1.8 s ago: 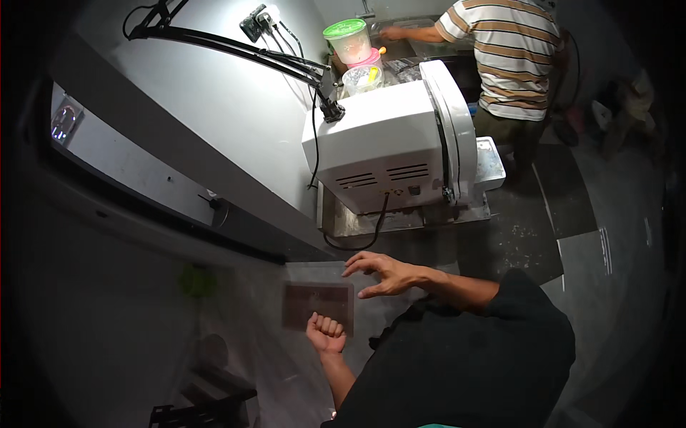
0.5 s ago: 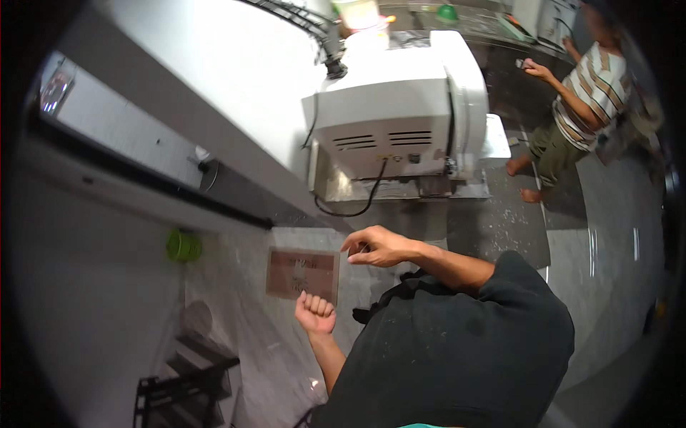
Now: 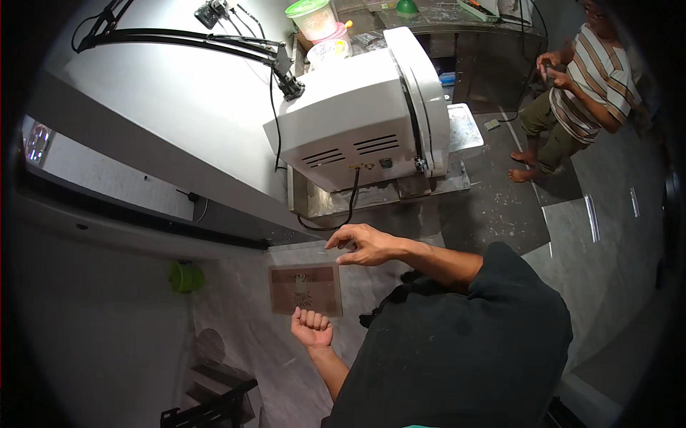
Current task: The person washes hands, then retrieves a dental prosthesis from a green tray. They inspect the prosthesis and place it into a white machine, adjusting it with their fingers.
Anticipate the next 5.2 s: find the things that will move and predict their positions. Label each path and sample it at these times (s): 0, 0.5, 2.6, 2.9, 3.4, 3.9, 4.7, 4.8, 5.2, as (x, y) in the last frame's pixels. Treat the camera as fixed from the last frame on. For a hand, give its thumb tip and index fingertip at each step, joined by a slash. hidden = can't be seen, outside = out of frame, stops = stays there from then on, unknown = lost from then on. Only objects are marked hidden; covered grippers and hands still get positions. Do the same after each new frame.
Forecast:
left hand: (296, 307)/(302, 325) (301, 309)/(307, 328) (514, 144)/(508, 157) (489, 115)/(486, 129) (438, 63)/(442, 76) (412, 40)/(420, 47) (376, 22)/(379, 27) (377, 22)/(380, 26) (384, 18)/(385, 22)
right hand: (338, 263)/(328, 248) (347, 259)/(339, 251) (547, 153)/(540, 148) (528, 119)/(520, 116) (493, 53)/(486, 54) (443, 8)/(438, 11) (412, 11)/(409, 4) (413, 8)/(409, 2) outside

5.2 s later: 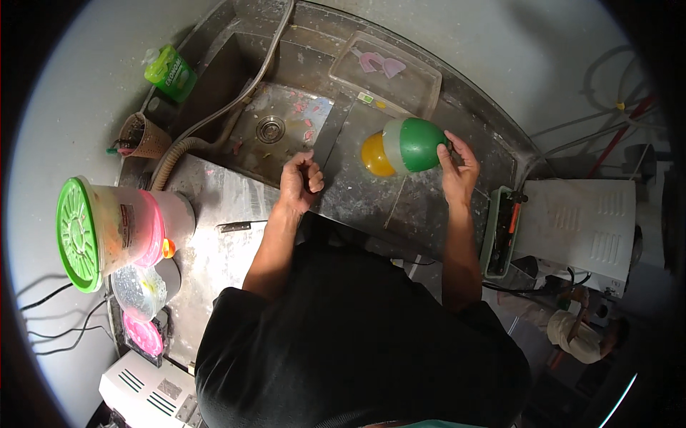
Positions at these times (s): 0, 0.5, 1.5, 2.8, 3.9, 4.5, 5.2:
green rubber mixing bowl: (421, 144) (400, 155) (379, 131) (333, 129) (348, 157) stops
translucent whitish mixing bowl: (393, 146) (374, 155) (378, 159) stops
left hand: (310, 150)/(303, 164) (385, 176)/(373, 138) (385, 119)/(383, 115) (304, 129)/(303, 121) (254, 60)/(275, 52) (270, 69)/(280, 70) (277, 81)/(288, 78)
right hand: (436, 146)/(444, 133) (414, 154)/(416, 142) (387, 124)/(376, 117) (377, 103)/(368, 100) (304, 16)/(300, 14) (230, 133)/(226, 138) (244, 86)/(242, 92)

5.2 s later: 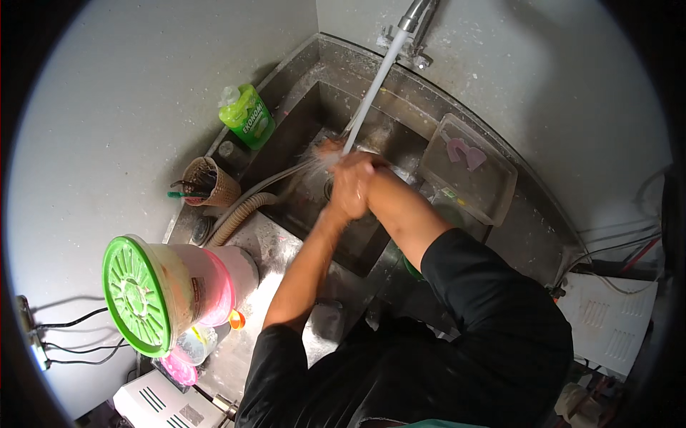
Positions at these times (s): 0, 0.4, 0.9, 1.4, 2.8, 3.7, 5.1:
chrome faucet handle: (422, 61) (422, 61) (422, 61) (431, 69) (439, 65) (439, 65) hidden
left hand: (376, 170)/(383, 164) (422, 204)/(426, 196) (342, 141)/(353, 144) (348, 154)/(357, 158) (328, 141)/(318, 119) (483, 308)/(471, 305) (514, 383)/(514, 380)
right hand: (322, 142)/(318, 148) (330, 158)/(331, 165) (319, 190)/(312, 180) (415, 84)/(412, 76) (475, 267)/(504, 225) (549, 390)/(546, 398) outside

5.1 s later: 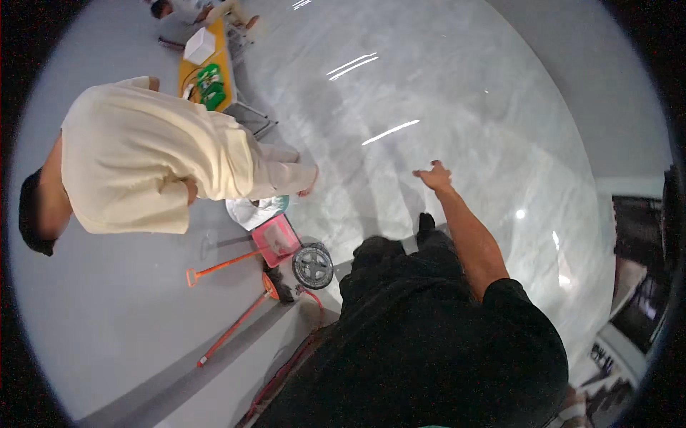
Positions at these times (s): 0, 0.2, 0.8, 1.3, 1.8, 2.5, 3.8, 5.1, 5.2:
green tray with blue dental model: (212, 96) (212, 96) (212, 96) (212, 96) (212, 96) (217, 102) (406, 45) (457, 402) (442, 422)
green tray with pink dental model: (210, 83) (210, 83) (210, 83) (210, 83) (210, 83) (215, 90) (378, 59) (436, 392) (421, 414)
green tray with gray plastic bag: (209, 73) (209, 73) (209, 73) (209, 73) (209, 73) (213, 78) (290, 102) (371, 388) (369, 406)
yellow horseshoe-shaped lower dental cast: hidden hidden hidden (212, 73) (212, 73) (219, 74) (291, 90) (377, 369) (375, 388)
yellow full upper dental cast: hidden hidden hidden (203, 77) (203, 77) (205, 79) (285, 105) (364, 393) (362, 410)
left hand: (338, 287)/(337, 294) (345, 267)/(346, 275) (290, 91)/(289, 100) (242, 93)/(243, 104) (224, 92)/(230, 101) (232, 94)/(236, 100) (392, 61)/(401, 57) (451, 383)/(463, 376) (438, 407)/(449, 400)
right hand: (412, 175)/(429, 164) (410, 112)/(423, 108) (361, 28)/(365, 27) (260, 29)/(262, 29) (235, 55)/(237, 55) (226, 74)/(228, 74) (281, 102)/(282, 108) (364, 370)/(357, 362) (364, 389)/(357, 382)

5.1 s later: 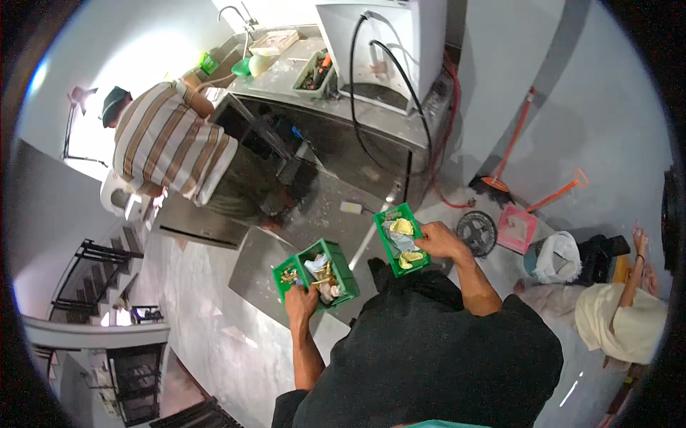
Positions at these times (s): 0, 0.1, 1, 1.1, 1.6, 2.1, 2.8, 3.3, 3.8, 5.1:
green tray with blue dental model: (289, 278) (278, 245) (278, 49) (281, 46) (299, 42) (303, 45) (296, 43) stops
green tray with pink dental model: (326, 275) (314, 243) (298, 52) (301, 49) (317, 47) (320, 52) (310, 45) stops
green tray with gray plastic bag: (402, 240) (381, 215) (292, 113) (290, 110) (282, 62) (319, 30) (342, 43) (335, 41) stops
yellow horseshoe-shaped lower dental cast: (409, 259) (391, 236) (293, 138) (291, 134) (281, 82) (320, 44) (340, 56) (335, 54) hidden (301, 79)
yellow full upper dental cast: (402, 227) (381, 201) (298, 105) (296, 102) (288, 56) (326, 26) (346, 41) (339, 38) stops
left hand: (313, 285)/(307, 295) (299, 253)/(292, 264) (289, 55)/(282, 60) (291, 51)/(285, 56) (309, 46)/(305, 48) (314, 51)/(307, 55) (297, 57)/(299, 57) (296, 67)/(298, 67) (291, 71)/(293, 72) (290, 61)/(299, 61)
right hand: (417, 243)/(425, 241) (397, 221)/(406, 219) (311, 133)/(320, 135) (308, 130)/(314, 132) (296, 74)/(300, 76) (329, 38)/(335, 41) (350, 48)/(357, 52) (343, 42)/(349, 42) (340, 60)/(344, 57) (315, 56)/(318, 55)

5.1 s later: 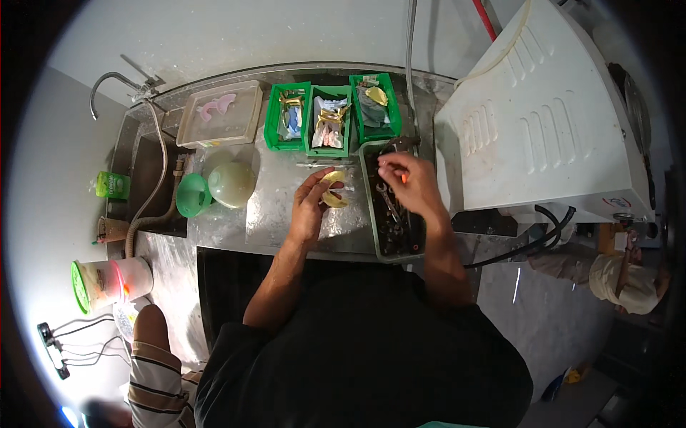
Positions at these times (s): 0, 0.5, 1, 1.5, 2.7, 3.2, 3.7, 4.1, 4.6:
yellow horseshoe-shaped lower dental cast: (333, 188) (325, 198) (317, 180) (319, 171) (369, 226) (375, 221) (381, 254) (386, 252) (376, 251)
yellow full upper dental cast: (376, 96) (376, 96) (375, 94) (386, 93) (396, 222) (417, 234) (429, 246) (432, 247) (424, 244)
left hand: (326, 179)/(333, 169) (316, 185)/(327, 176) (292, 185)/(300, 161) (304, 179)/(296, 156) (380, 210)/(382, 219) (404, 228)/(406, 226) (417, 237)/(418, 238) (410, 237)/(410, 243) (394, 234)/(402, 238)
right hand: (383, 167)/(383, 159) (383, 91)/(383, 89) (386, 87)/(384, 84) (400, 91)/(408, 87) (398, 226)/(399, 209) (412, 250)/(422, 221) (421, 262)/(430, 231) (428, 251)/(427, 227) (422, 248)/(422, 226)

